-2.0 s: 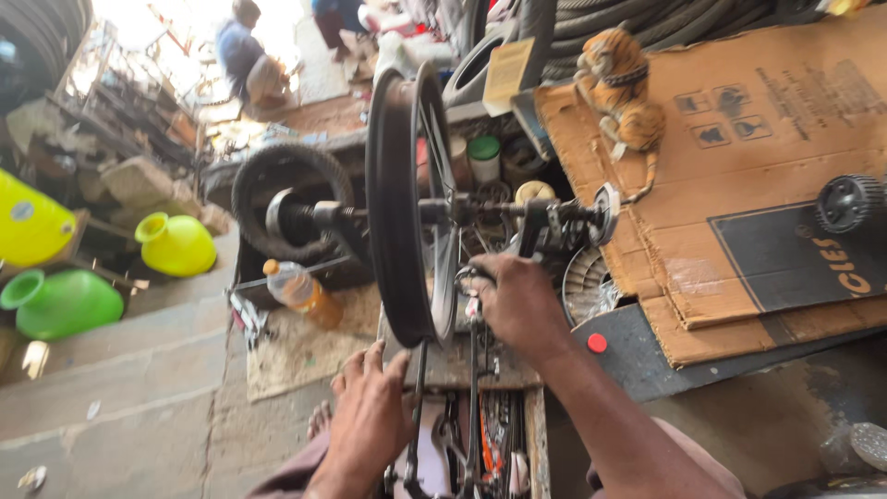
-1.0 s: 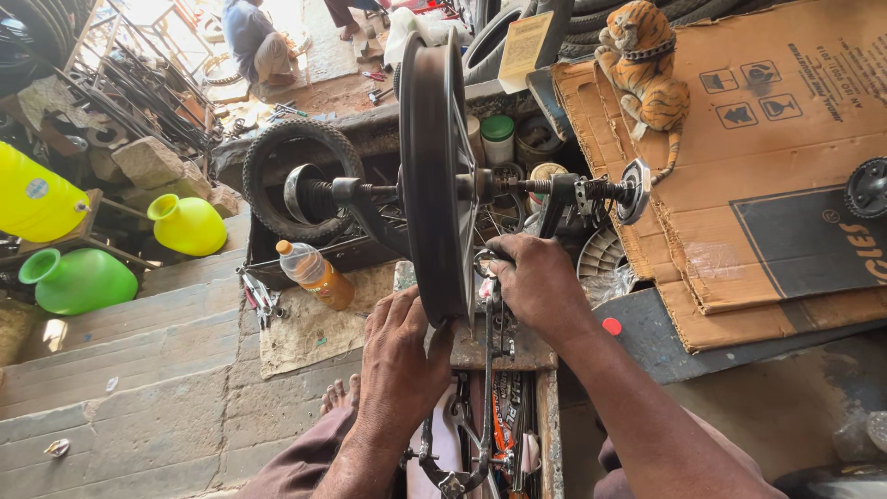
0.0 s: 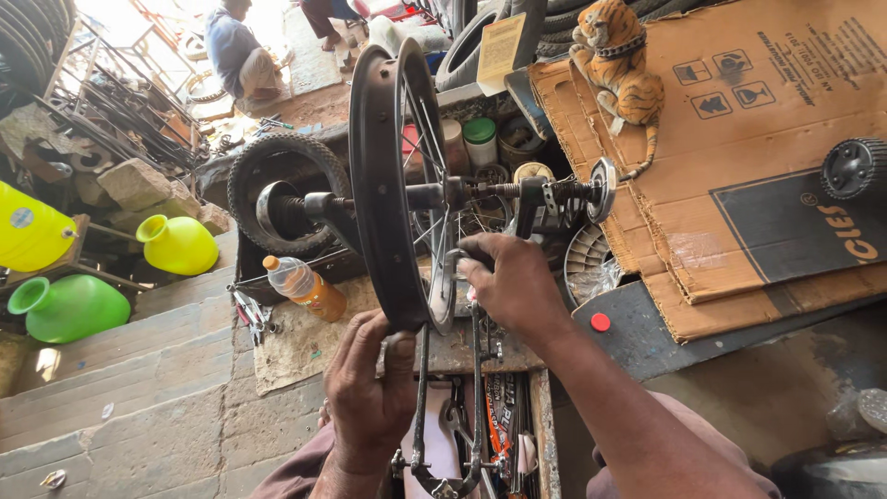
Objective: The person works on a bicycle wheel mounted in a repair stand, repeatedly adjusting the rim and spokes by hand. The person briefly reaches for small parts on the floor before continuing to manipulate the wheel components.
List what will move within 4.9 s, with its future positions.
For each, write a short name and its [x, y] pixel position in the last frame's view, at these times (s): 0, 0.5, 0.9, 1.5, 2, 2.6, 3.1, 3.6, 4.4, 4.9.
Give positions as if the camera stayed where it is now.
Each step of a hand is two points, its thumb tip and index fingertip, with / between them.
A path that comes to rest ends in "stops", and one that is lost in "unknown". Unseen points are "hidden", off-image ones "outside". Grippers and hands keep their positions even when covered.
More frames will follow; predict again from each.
black spoked bicycle wheel: [403, 191] [402, 192] [406, 190] [424, 188] [432, 186] [420, 187] [406, 188] [407, 189] [399, 187] [396, 189]
small metal spoke wrench: [455, 259] [433, 268] hidden hidden hidden hidden [452, 261] [449, 270] [442, 285] [460, 275]
left hand: [407, 327]/[405, 315] [410, 323]/[409, 321] [422, 321]/[419, 312] [427, 313]/[418, 283] [432, 320]/[421, 287] [432, 330]/[416, 291] [430, 325]/[422, 315] [431, 323]/[426, 317] [413, 306]/[408, 300] [391, 326]/[412, 320]
right hand: [459, 267]/[460, 249] [428, 262]/[437, 268] [438, 264]/[443, 281] [450, 287]/[436, 293] [435, 281]/[438, 267] [437, 289]/[430, 270] [455, 261]/[456, 242] [433, 271]/[452, 264] [441, 293]/[445, 287] [458, 272]/[451, 257]

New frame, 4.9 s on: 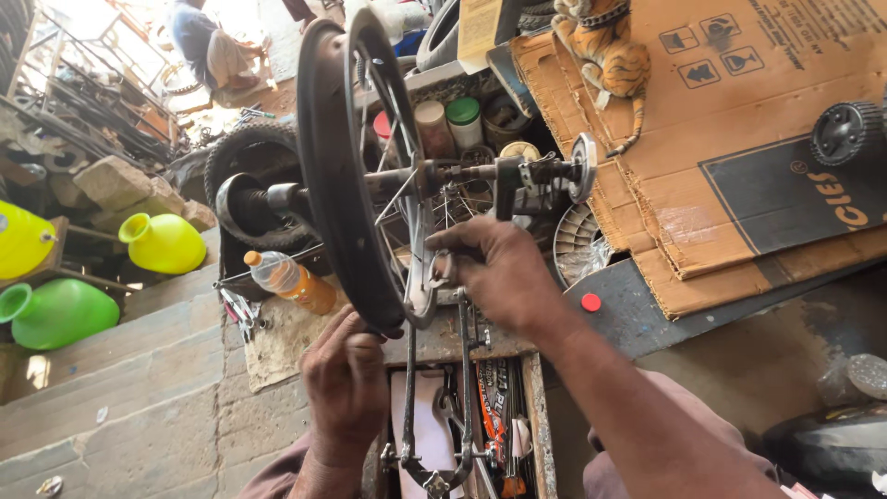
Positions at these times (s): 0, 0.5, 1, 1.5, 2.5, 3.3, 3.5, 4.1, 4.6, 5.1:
black spoked bicycle wheel: [366, 177] [361, 176] [358, 179] [357, 182] [365, 180] [347, 178] [347, 178] [349, 177] [366, 174] [362, 176]
small metal spoke wrench: [441, 265] hidden hidden hidden [416, 227] [426, 217] stops
left hand: [368, 323]/[391, 315] [376, 298]/[393, 298] [394, 262]/[414, 261] [395, 294]/[392, 266] [405, 288]/[397, 292] [384, 287]/[386, 261] [389, 284]/[378, 268] [408, 286]/[383, 279] [345, 277]/[396, 233] [406, 291]/[401, 270]
right hand: [438, 262]/[431, 245] [418, 271]/[406, 250] [437, 263]/[432, 244] [435, 245]/[444, 241] [409, 245]/[420, 233] [406, 237]/[428, 205] [408, 231]/[433, 201] [408, 227]/[421, 201] [414, 220]/[410, 244] [416, 221]/[427, 217]

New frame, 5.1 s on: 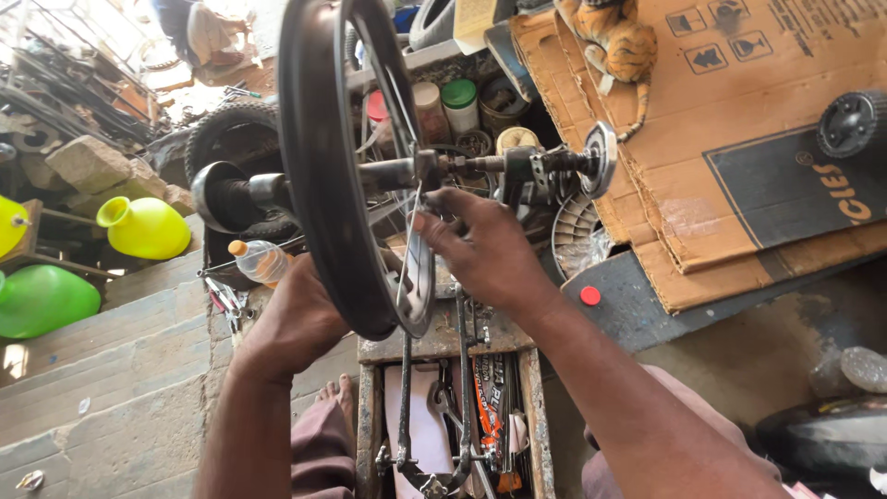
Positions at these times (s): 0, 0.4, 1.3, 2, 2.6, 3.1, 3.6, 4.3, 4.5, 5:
black spoked bicycle wheel: [356, 169] [359, 172] [352, 174] [354, 172] [374, 160] [406, 154] [423, 149] [349, 167] [359, 166] [364, 165]
small metal spoke wrench: [428, 208] hidden hidden hidden hidden hidden hidden [457, 248] [451, 246] [446, 242]
left hand: [405, 294]/[399, 270] [389, 294]/[394, 274] [398, 255]/[387, 246] [396, 290]/[385, 274] [360, 260]/[408, 249] [419, 272]/[417, 240] [402, 246]/[398, 229] [217, 289]/[204, 186] [316, 277]/[324, 235] [391, 320]/[356, 276]
right hand: [415, 218]/[425, 212] [416, 222]/[427, 201] [406, 233]/[414, 245] [406, 224]/[416, 244] [448, 181]/[443, 212] [440, 232]/[430, 245] [445, 235]/[443, 218] [460, 253]/[462, 233] [454, 253]/[459, 230] [448, 249]/[449, 227]

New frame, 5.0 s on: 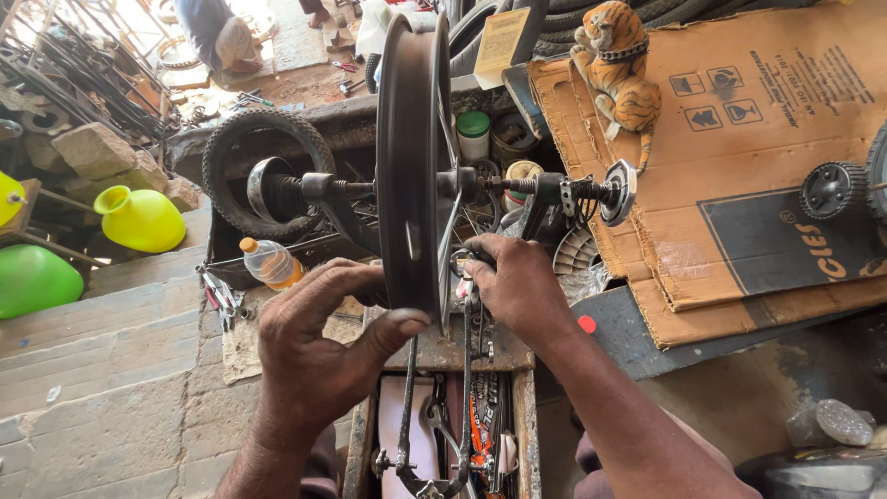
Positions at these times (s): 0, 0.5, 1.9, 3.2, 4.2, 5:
black spoked bicycle wheel: [416, 177] [414, 178] [408, 181] [405, 181] [397, 180] [415, 179]
small metal spoke wrench: [463, 258] [462, 261] hidden [441, 265] [435, 265] hidden
left hand: [425, 317]/[394, 275] [424, 337]/[426, 329] [417, 252]/[418, 248] [419, 259]/[427, 272] [421, 252]/[414, 272] [429, 271]/[421, 263]
right hand: [465, 264]/[467, 245] [465, 265]/[466, 248] [448, 264]/[433, 243] [445, 286]/[451, 257] [454, 276]/[443, 253] [450, 281]/[448, 253]

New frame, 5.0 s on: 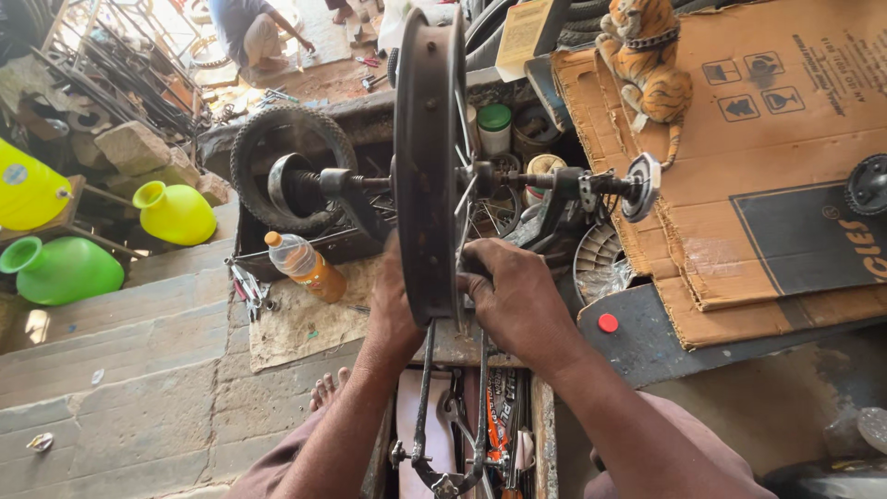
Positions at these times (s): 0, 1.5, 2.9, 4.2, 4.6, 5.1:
small metal spoke wrench: hidden [474, 236] [473, 262] [473, 265] [471, 240] [470, 249]
left hand: [446, 267]/[438, 259] [433, 267]/[432, 251] [452, 266]/[457, 267] [457, 260]/[457, 262] [446, 256]/[434, 236] [457, 257]/[436, 236]
right hand: [466, 277]/[465, 250] [482, 251]/[479, 219] [465, 274]/[470, 239] [464, 276]/[467, 245] [475, 254]/[466, 229] [480, 264]/[465, 238]

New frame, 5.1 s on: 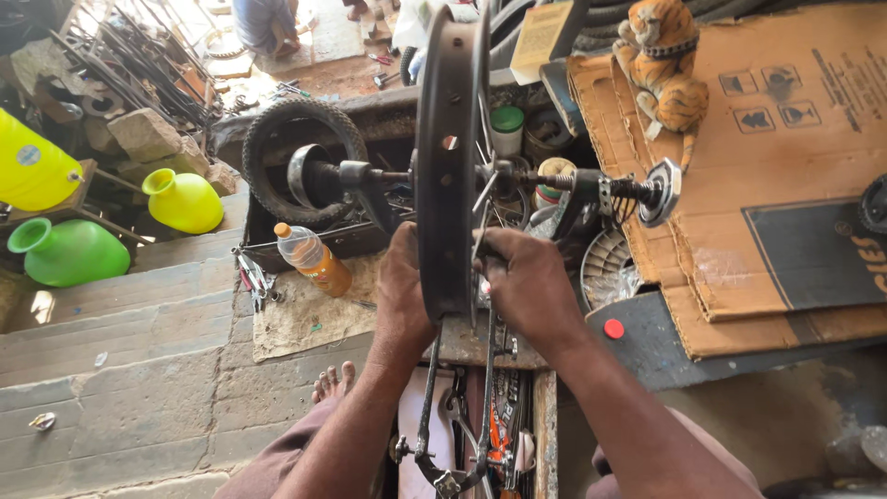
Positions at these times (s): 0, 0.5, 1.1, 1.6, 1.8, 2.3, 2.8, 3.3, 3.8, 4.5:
black spoked bicycle wheel: [452, 171] [451, 171] [439, 175] [437, 174] [440, 173] [440, 173] [452, 172] [506, 156] [518, 149] [517, 145]
small metal spoke wrench: [481, 249] [483, 258] [486, 245] [465, 253] [466, 259] [469, 276] hidden hidden hidden hidden
left hand: [468, 256]/[447, 234] [463, 252]/[444, 232] [445, 250]/[447, 245] [432, 260]/[440, 265] [437, 262]/[449, 267] [456, 287]/[448, 267] [458, 297]/[450, 267] [456, 266]/[481, 269] [461, 257]/[480, 255] [461, 257]/[484, 256]
right hand: [490, 264]/[477, 238] [485, 271]/[474, 239] [491, 257]/[494, 234] [463, 251]/[459, 249] [454, 256]/[461, 260] [472, 279]/[463, 277] [473, 271]/[459, 250] [492, 252]/[484, 249] [497, 234]/[500, 235] [493, 252]/[497, 254]

